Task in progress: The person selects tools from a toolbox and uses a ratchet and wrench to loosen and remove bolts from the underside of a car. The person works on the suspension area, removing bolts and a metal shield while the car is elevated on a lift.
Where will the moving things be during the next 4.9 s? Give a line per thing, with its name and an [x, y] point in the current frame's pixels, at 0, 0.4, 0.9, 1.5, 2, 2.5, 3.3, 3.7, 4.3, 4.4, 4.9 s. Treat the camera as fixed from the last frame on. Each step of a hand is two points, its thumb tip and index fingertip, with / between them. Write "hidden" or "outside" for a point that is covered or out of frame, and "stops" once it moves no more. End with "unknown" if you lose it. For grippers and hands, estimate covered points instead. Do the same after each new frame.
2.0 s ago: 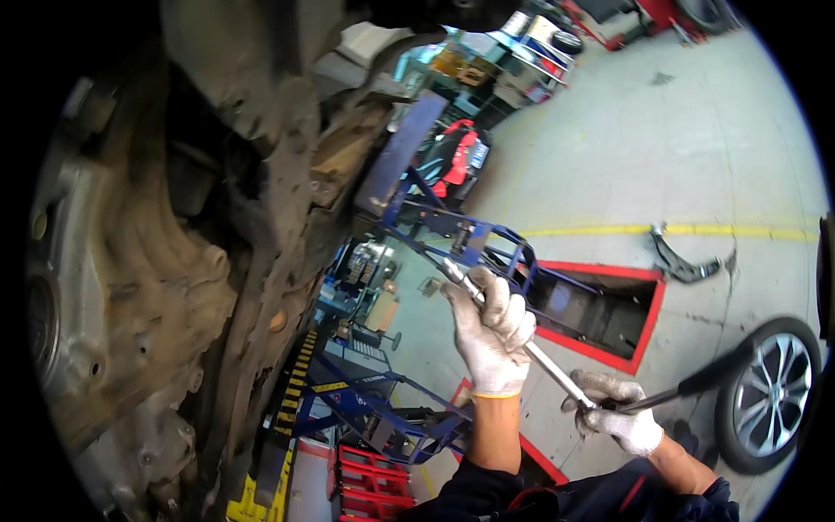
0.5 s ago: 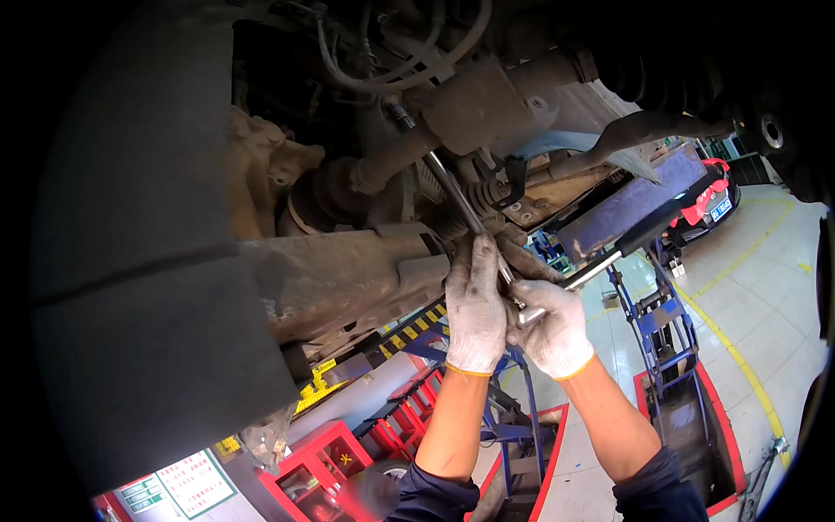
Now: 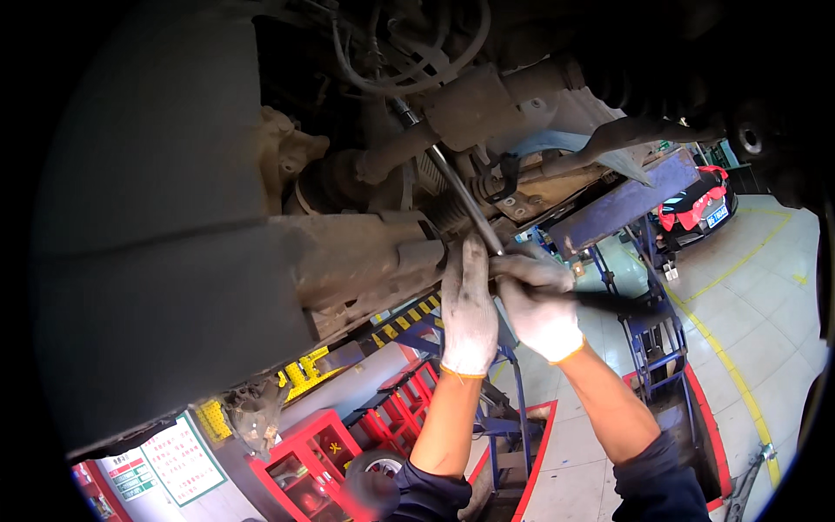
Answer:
ratchet wrench with black grip: [590, 300] [598, 256] [544, 283] [482, 311] [465, 354] [488, 351] [514, 406] [515, 383] [483, 312] [487, 319] [528, 380]
long chrome extension bar: [462, 196] [456, 204] [465, 229] [447, 264] [429, 302] [421, 258] [426, 297] [440, 290] [428, 282] [440, 296] [407, 242]
small chrome socket: [403, 111] [405, 117] [435, 164] hidden hidden [402, 113] [356, 132] [368, 124] stops
left hand: [472, 244]/[495, 241] [457, 241]/[492, 240] [441, 261]/[474, 250] [402, 218]/[435, 245] [372, 185]/[400, 203] [364, 189]/[383, 209] [355, 222]/[372, 242] [365, 194]/[386, 214] [337, 165]/[365, 189] [343, 164]/[370, 189] [330, 149]/[361, 178]
right hand: [509, 277]/[494, 269] [492, 284]/[486, 272] [484, 285]/[477, 266] [469, 284]/[463, 287] [460, 295]/[440, 303] [467, 294]/[454, 298] [450, 316]/[441, 328] [463, 300]/[450, 328] [468, 309]/[460, 315] [471, 319]/[454, 317] [470, 323]/[457, 308]

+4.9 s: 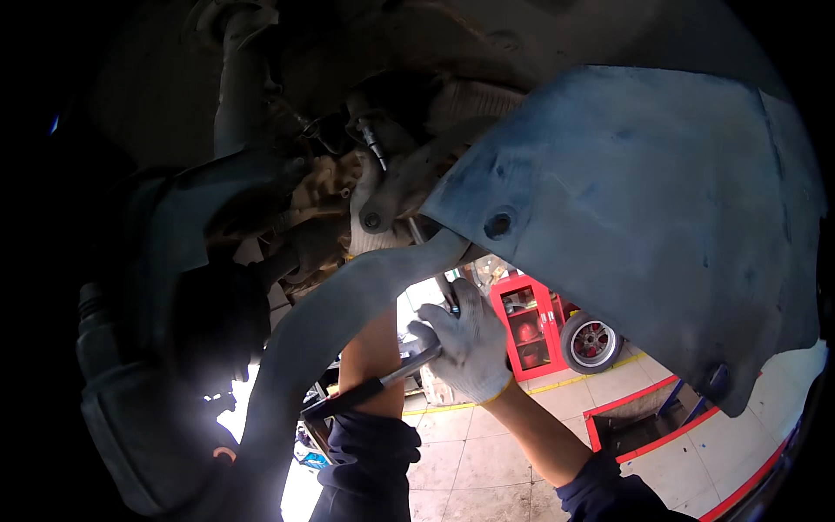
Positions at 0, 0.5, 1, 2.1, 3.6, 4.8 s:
ratchet wrench with black grip: [382, 381] [452, 331] [499, 319] [460, 324] [560, 353] [668, 496]
long chrome extension bar: [417, 238] [411, 231] [423, 277] [411, 226] [435, 275] [587, 469]
small chrome socket: [367, 133] [367, 128] [358, 133] [369, 124] hidden [564, 420]
left hand: [364, 156]/[405, 160] [361, 148]/[415, 151] [347, 149]/[387, 162] [359, 143]/[398, 152] [370, 149]/[406, 159] [371, 129]/[342, 130]
right hand: [420, 324]/[423, 308] [440, 321]/[427, 325] [468, 299]/[428, 305] [442, 316]/[425, 319] [486, 342]/[461, 356] [615, 508]/[599, 518]

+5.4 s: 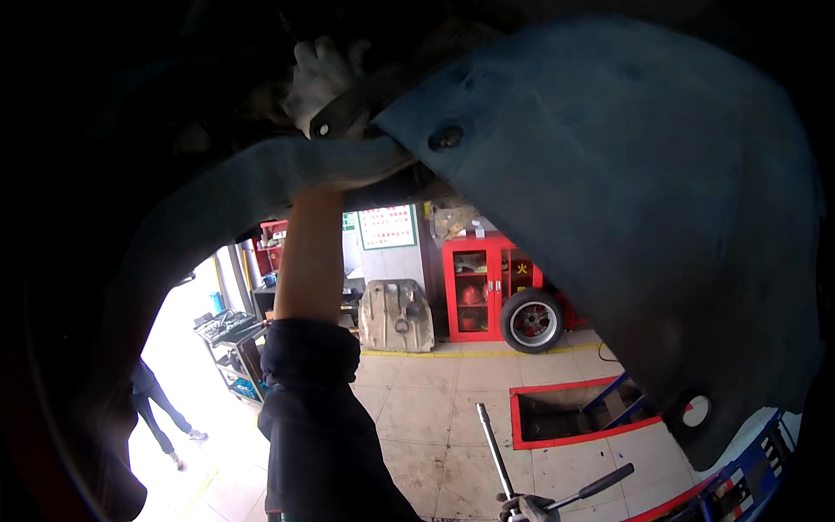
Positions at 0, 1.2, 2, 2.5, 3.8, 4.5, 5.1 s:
ratchet wrench with black grip: [574, 497] hidden hidden [591, 487] [568, 502] [574, 499] [574, 499]
small chrome socket: [481, 411] [488, 427] [502, 436] [494, 439] [498, 442] [506, 443] [509, 443]
left hand: [358, 45]/[327, 38] [366, 62]/[336, 44] [353, 65]/[342, 42] [364, 54]/[348, 22] [340, 58]/[316, 41] [346, 67]/[318, 43] [341, 61]/[336, 38]
right hand: [522, 505]/[507, 509] [507, 510]/[495, 510] [509, 514]/[494, 511] [503, 514]/[490, 511] [501, 514]/[487, 514] [506, 512]/[493, 511] [509, 511]/[495, 509]

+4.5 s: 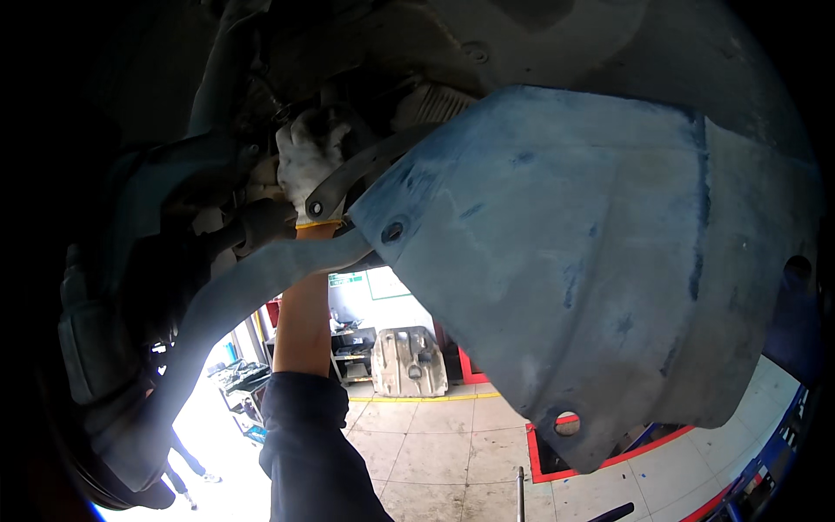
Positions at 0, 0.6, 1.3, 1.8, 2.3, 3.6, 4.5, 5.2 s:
ratchet wrench with black grip: [594, 518] [594, 518] [591, 519] outside outside [328, 409] [279, 364] [273, 368]
long chrome extension bar: [521, 505] [524, 506] [521, 509] [527, 512] [491, 511] [274, 398] [247, 363] [242, 365]
small chrome socket: [521, 474] [524, 475] [519, 478] [527, 476] [480, 472] [261, 392] [239, 379] [237, 376]
left hand: [341, 136]/[315, 114] [336, 132]/[330, 110] [330, 138]/[310, 116] [352, 159]/[326, 142] [442, 455]/[452, 453] [272, 427]/[280, 425] [247, 400]/[246, 404] [248, 407]/[245, 408]
right hand: outside outside outside outside outside [317, 428]/[312, 430] [273, 379]/[270, 380] [267, 381]/[264, 382]

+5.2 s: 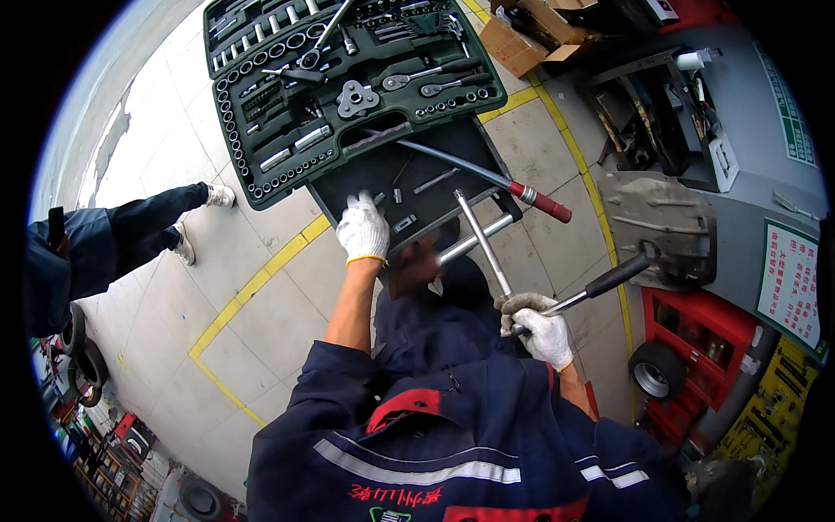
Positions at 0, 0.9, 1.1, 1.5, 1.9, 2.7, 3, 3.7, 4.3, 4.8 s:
ratchet wrench with black grip: [583, 295] [594, 274] [574, 257] [534, 280] [515, 284] [497, 240] [516, 263] [545, 250] [577, 274] [530, 236]
long chrome extension bar: [487, 249] [490, 229] [468, 227] [481, 224] [427, 209] [408, 198] stops
short chrome extension bar: [436, 180] [393, 187] [438, 197] [438, 187] [439, 199] [443, 227] [483, 262] [481, 271] [495, 248] [479, 208]
left hand: [381, 207]/[367, 197] [411, 188]/[392, 192] [448, 192]/[461, 205] [446, 174]/[462, 190] [391, 177]/[406, 187] [445, 229]/[441, 225] [478, 263]/[482, 251] [461, 258]/[472, 236] [403, 219]/[388, 208] [388, 232]/[379, 218]
right hand: [520, 314]/[509, 308] [528, 292]/[518, 286] [512, 278]/[497, 263] [540, 300]/[532, 257] [521, 273]/[492, 285] [509, 227]/[483, 259] [530, 246]/[500, 276] [516, 304]/[489, 276] [509, 300]/[499, 294] [493, 255]/[482, 247]

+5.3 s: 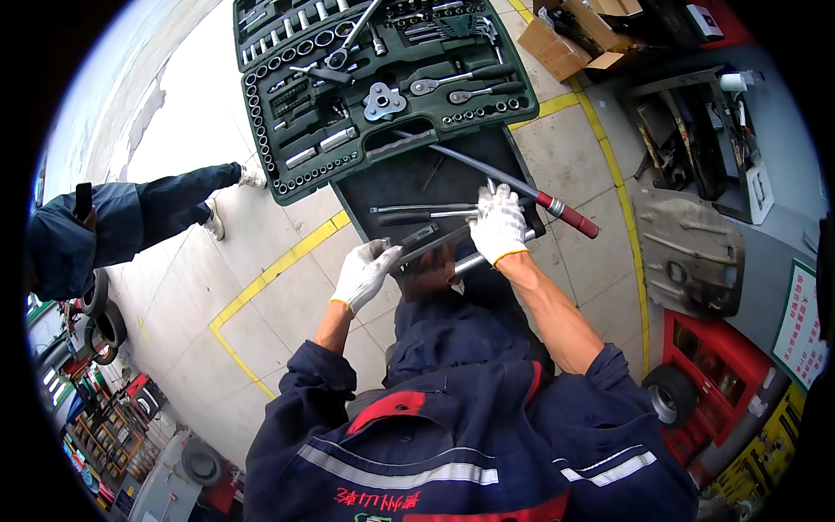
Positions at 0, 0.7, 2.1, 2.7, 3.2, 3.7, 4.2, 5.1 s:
ratchet wrench with black grip: [444, 214] [430, 209] [430, 209] [430, 209] [434, 208] [497, 234] [601, 439] [541, 516]
short chrome extension bar: [492, 191] [471, 181] [471, 181] [471, 181] [467, 217] [462, 259] [571, 398] [559, 509]
small steel socket: [426, 233] [442, 243] [479, 277] [449, 254] hidden hidden hidden hidden
left hand: [398, 248]/[394, 257] [449, 232]/[457, 239] [391, 215]/[405, 207] [447, 229]/[458, 216] [363, 245]/[374, 238] [372, 247]/[388, 255] [606, 344]/[598, 354] [572, 508]/[567, 510]
right hand: [477, 216]/[485, 194] [444, 253]/[462, 260] [486, 283]/[496, 277] [467, 249]/[461, 274] [478, 201]/[467, 184] [487, 265]/[501, 264] [580, 438]/[587, 435] [550, 514]/[556, 501]

